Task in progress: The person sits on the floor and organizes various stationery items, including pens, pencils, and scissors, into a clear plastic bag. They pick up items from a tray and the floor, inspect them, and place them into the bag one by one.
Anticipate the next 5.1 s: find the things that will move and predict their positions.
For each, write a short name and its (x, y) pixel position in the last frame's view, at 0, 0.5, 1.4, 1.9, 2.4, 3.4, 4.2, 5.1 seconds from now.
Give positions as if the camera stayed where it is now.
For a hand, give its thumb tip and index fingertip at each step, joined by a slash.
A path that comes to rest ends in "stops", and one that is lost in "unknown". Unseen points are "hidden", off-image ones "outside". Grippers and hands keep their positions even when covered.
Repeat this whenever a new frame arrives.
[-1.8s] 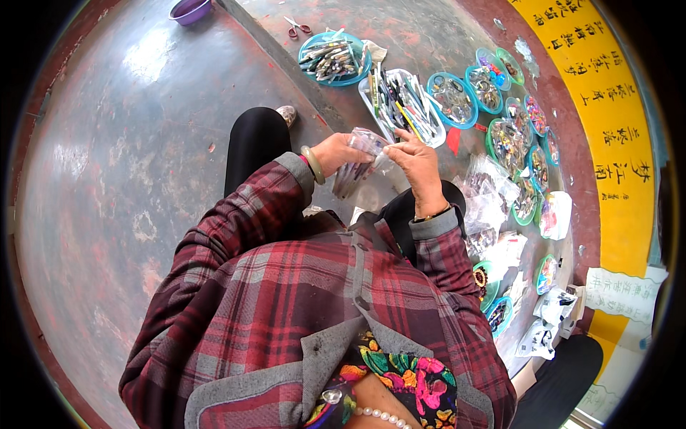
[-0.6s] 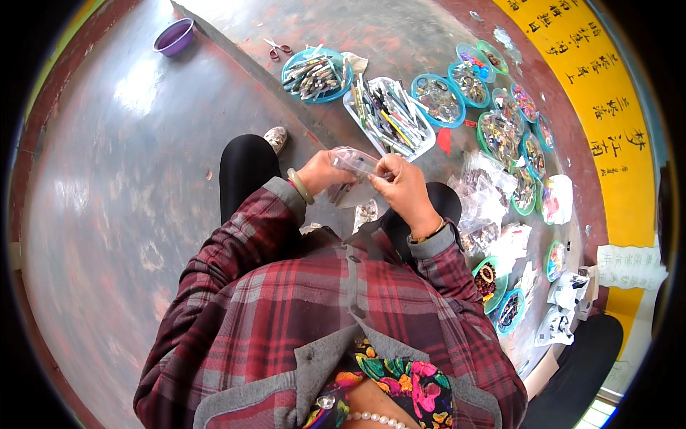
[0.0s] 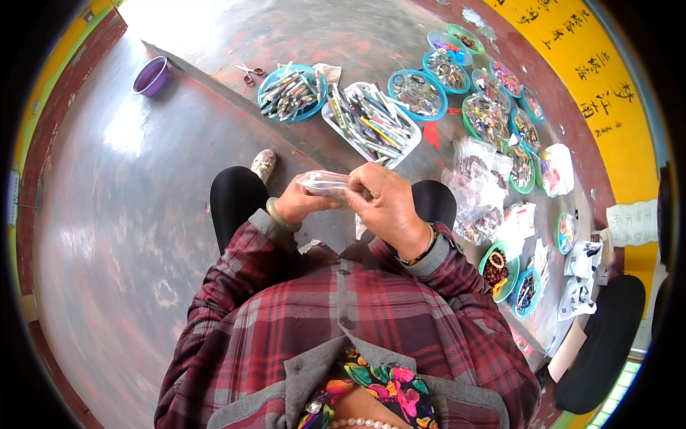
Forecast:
clear zip bag of pens: (326, 184) (326, 169) (321, 162) (343, 178) (351, 188) (344, 188) (336, 176) (320, 173)
white pen with dark band: hidden hidden (373, 149) (413, 139) (397, 163) (356, 186) (348, 181) (326, 179)
left hand: (336, 207)/(345, 182) (323, 184)/(326, 160) (326, 171)/(326, 163) (339, 191)/(341, 177) (344, 202)/(348, 186) (344, 193)/(349, 182) (336, 180)/(344, 165) (321, 183)/(326, 158)
right hand: (348, 192)/(358, 189) (381, 120)/(381, 117) (393, 149)/(396, 149) (449, 131)/(445, 124) (427, 144)/(420, 134) (371, 160)/(368, 154) (363, 149)/(362, 155) (366, 127)/(362, 133)

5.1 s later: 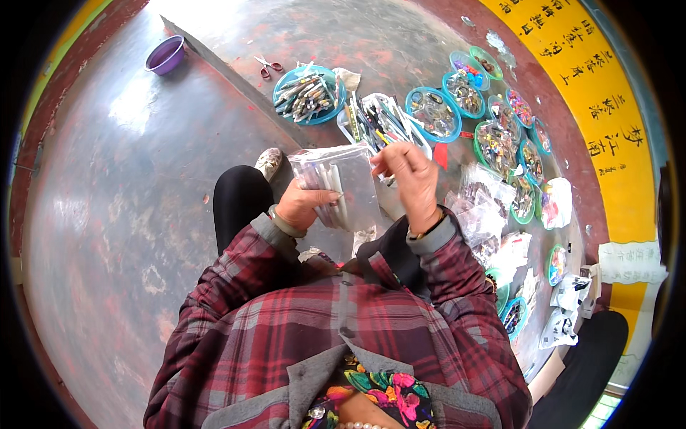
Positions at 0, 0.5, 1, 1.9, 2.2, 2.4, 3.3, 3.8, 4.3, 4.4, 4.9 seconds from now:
clear zip bag of pens: (336, 187) (342, 185) (350, 189) (346, 184) (351, 187) (355, 193) (363, 207) (364, 208) (358, 204) (355, 202) (354, 196)
light gray pen: hidden hidden hidden (388, 240) (397, 225) (419, 196) (418, 200) (387, 210) (364, 208) (361, 207) (362, 202)
left hand: (335, 197)/(342, 172) (341, 196)/(344, 175) (348, 197)/(352, 181) (344, 189)/(348, 178) (348, 194)/(351, 182) (352, 201)/(354, 188) (352, 220)/(357, 205) (355, 221)/(359, 208) (355, 209)/(361, 197) (355, 206)/(359, 197) (350, 201)/(359, 185)
right hand: (389, 148)/(384, 152) (392, 128)/(399, 125) (393, 125)/(397, 125) (403, 216)/(397, 209) (401, 238)/(387, 228) (435, 209)/(424, 191) (450, 195)/(442, 187) (410, 200)/(403, 191) (385, 181)/(383, 176) (382, 181)/(380, 177) (386, 176)/(383, 166)

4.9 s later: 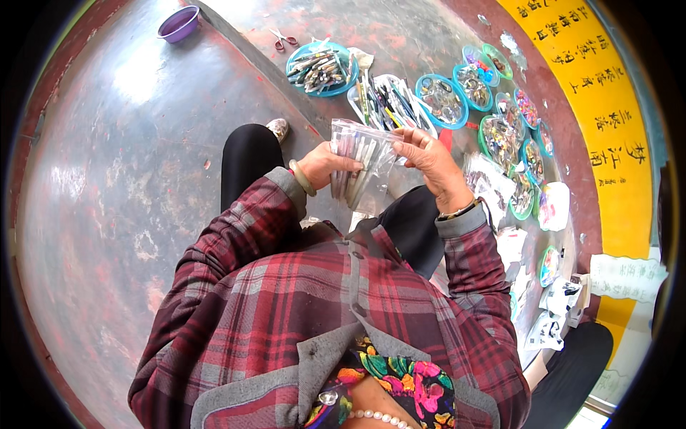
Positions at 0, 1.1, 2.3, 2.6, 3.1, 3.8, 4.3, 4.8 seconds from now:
clear zip bag of pens: (362, 162) (356, 179) (361, 161) (363, 163) (362, 165) (365, 180) (363, 187) (363, 188)
black pen: hidden hidden hidden (434, 120) (403, 207) (429, 151) (420, 158) (418, 168)
left hand: (358, 167)/(367, 153) (335, 185)/(372, 159) (353, 165)/(366, 151) (357, 166)/(371, 155) (357, 165)/(370, 154) (358, 185)/(375, 170) (357, 193)/(373, 183) (358, 193)/(375, 183)
right hand: (396, 143)/(393, 135) (385, 154)/(383, 150) (398, 95)/(400, 93) (462, 117)/(462, 112) (424, 181)/(420, 169) (456, 171)/(448, 159) (448, 160)/(442, 152) (445, 159)/(434, 156)

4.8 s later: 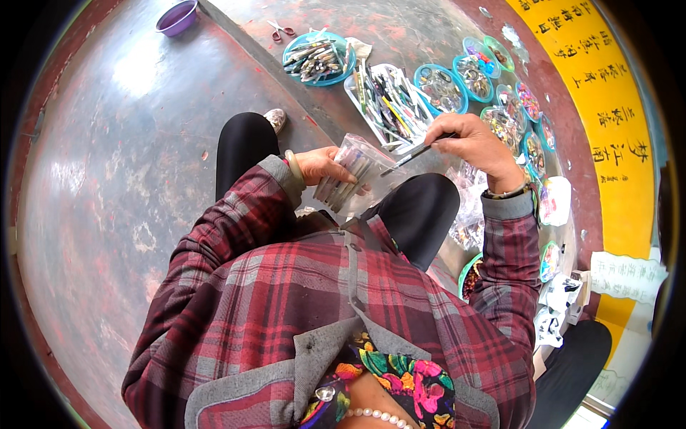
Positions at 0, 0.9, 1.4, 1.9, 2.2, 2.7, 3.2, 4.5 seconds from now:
clear zip bag of pens: (358, 176) (359, 169) (353, 168) (352, 147) (351, 148) (344, 149) stops
black pen: (413, 156) (365, 171) (359, 175) (357, 155) (356, 155) (350, 154) (354, 144) (355, 146)
yellow pen: (394, 113) (394, 113) (394, 113) (394, 113) (394, 113) (394, 113) (391, 106) (398, 209)
left hand: (352, 181)/(370, 171) (354, 169)/(371, 154) (354, 166)/(370, 155) (351, 153)/(362, 134) (351, 149)/(363, 133) (336, 144)/(355, 131) (342, 135)/(354, 129) (343, 139)/(354, 130)
right hand: (441, 147)/(430, 143) (396, 140)/(392, 134) (384, 143)/(381, 135) (375, 139)/(382, 143) (379, 132)/(379, 132) (426, 104)/(416, 106) (396, 108)/(399, 104) (420, 180)/(409, 179)

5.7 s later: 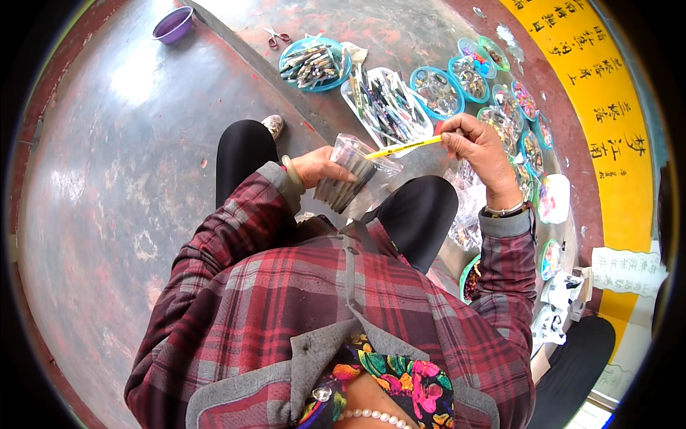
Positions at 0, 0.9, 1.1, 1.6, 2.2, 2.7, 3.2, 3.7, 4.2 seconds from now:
clear zip bag of pens: (356, 176) (355, 175) (357, 170) (353, 168) (353, 159) (353, 163) (344, 142) (336, 143) (346, 153)
yellow pen: (406, 147) (385, 167) (376, 171) (369, 180) (372, 170) (364, 172) (357, 148) (344, 154) (354, 166)
left hand: (352, 181)/(367, 161) (354, 178)/(367, 164) (354, 171)/(366, 159) (353, 165)/(367, 151) (345, 162)/(364, 142) (339, 158)/(364, 136) (332, 139)/(351, 120) (326, 141)/(340, 125) (340, 153)/(353, 140)
right hand: (445, 136)/(442, 134) (408, 138)/(406, 137) (400, 138)/(399, 137) (388, 139)/(387, 135) (388, 136)/(385, 139) (378, 133)/(381, 133) (378, 167)/(380, 166) (408, 140)/(405, 141) (395, 112)/(395, 111)

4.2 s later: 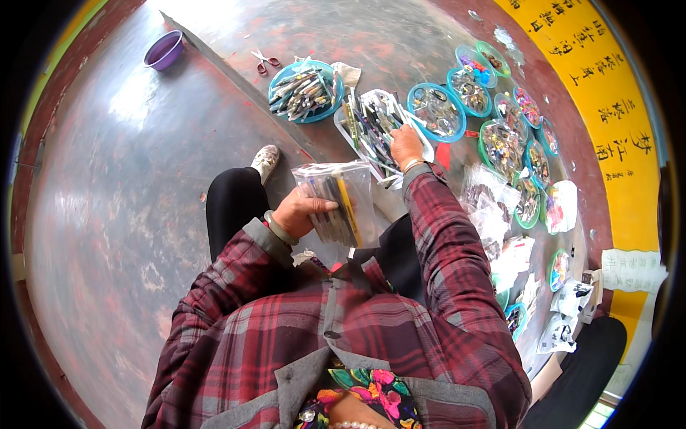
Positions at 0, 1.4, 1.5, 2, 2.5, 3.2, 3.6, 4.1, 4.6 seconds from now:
clear zip bag of pens: (338, 203) (348, 213) (350, 213) (350, 225) stops
yellow pen: (348, 210) (355, 220) (355, 221) (356, 238) (356, 243) stops
pale mint green pen: hidden (383, 264) (377, 265) (418, 194) (460, 173) (411, 190) (403, 183) (396, 195) (376, 220)
left hand: (331, 205)/(345, 187) (343, 213)/(358, 188) (344, 214)/(358, 189) (346, 230)/(364, 203) (342, 234)/(366, 206) (347, 233)/(367, 210) stops
right hand: (394, 138)/(393, 136) (383, 272)/(372, 264) (379, 281)/(367, 272) (452, 212)/(446, 203) (497, 166)/(489, 147) (441, 156)/(430, 145) (432, 146)/(421, 138) (425, 159)/(418, 151) (399, 183)/(398, 177)

